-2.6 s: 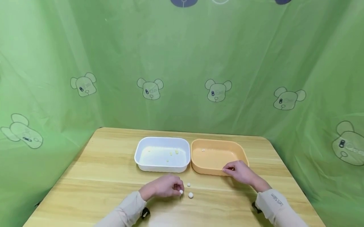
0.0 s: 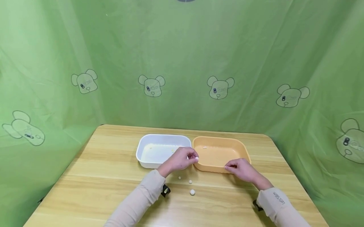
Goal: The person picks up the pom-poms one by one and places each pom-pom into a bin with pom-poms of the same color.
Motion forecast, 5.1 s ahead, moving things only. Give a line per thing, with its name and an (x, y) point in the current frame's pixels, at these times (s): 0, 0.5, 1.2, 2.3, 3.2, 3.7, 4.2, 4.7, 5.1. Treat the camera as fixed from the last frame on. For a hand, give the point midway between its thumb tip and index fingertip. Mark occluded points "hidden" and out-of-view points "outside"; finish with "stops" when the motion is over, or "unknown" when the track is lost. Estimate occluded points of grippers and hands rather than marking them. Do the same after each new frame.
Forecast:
medium white pom-pom: (197, 158) (199, 158) (200, 153) (203, 150) stops
left hand: (206, 159) (209, 158) (210, 154) (210, 147) (193, 166) (189, 175) (188, 178) stops

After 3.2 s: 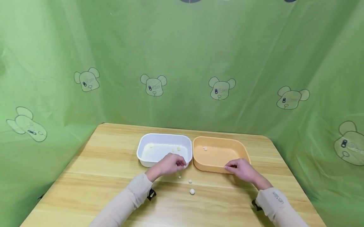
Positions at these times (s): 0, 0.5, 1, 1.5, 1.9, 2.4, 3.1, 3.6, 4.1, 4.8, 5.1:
left hand: (194, 166) (190, 175) (188, 178) (187, 180) (188, 180) (188, 181) (188, 181) (189, 179) (191, 178) (195, 176) (195, 176)

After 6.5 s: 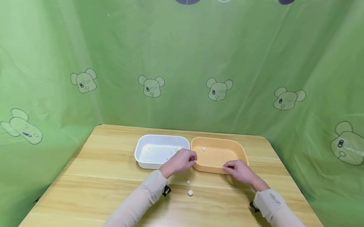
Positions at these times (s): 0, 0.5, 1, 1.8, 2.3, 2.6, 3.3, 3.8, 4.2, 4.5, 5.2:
tiny white pom-pom: (195, 161) (200, 154) (200, 153) hidden hidden hidden hidden hidden hidden hidden hidden
left hand: (205, 161) (210, 154) (209, 153) (208, 152) (204, 153) (201, 161) (199, 180) (199, 183) (199, 183) (199, 182) (202, 180)

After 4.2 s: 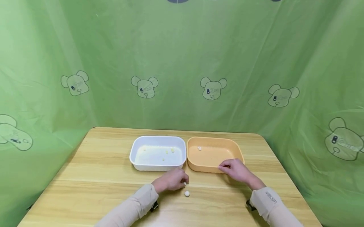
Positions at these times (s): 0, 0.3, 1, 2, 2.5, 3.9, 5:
small white pom-pom: (185, 183) (185, 183) (188, 181) (188, 174) (188, 171) (193, 163) (198, 153)
left hand: (195, 184) (195, 183) (198, 180) (198, 173) (197, 170) (203, 163) (208, 153)

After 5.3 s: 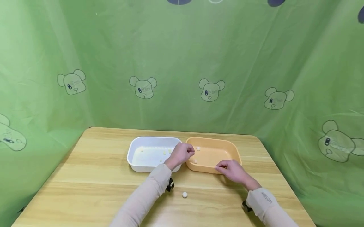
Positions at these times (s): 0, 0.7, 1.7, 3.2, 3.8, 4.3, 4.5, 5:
large white pom-pom: (185, 194) (185, 194) (185, 194) (189, 185) (189, 172) (185, 157) (185, 155) (189, 152)
left hand: (203, 152) (196, 182) (194, 193) (197, 185) (198, 173) (195, 158) (195, 156) (198, 152)

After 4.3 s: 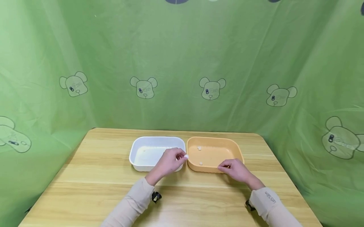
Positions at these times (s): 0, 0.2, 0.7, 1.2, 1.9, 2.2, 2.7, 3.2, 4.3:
large white pom-pom: (187, 156) (187, 154) (190, 151) (192, 149) (195, 150) (195, 152) (194, 152) (194, 152) (197, 161)
left hand: (196, 157) (196, 155) (200, 151) (202, 149) (204, 150) stops

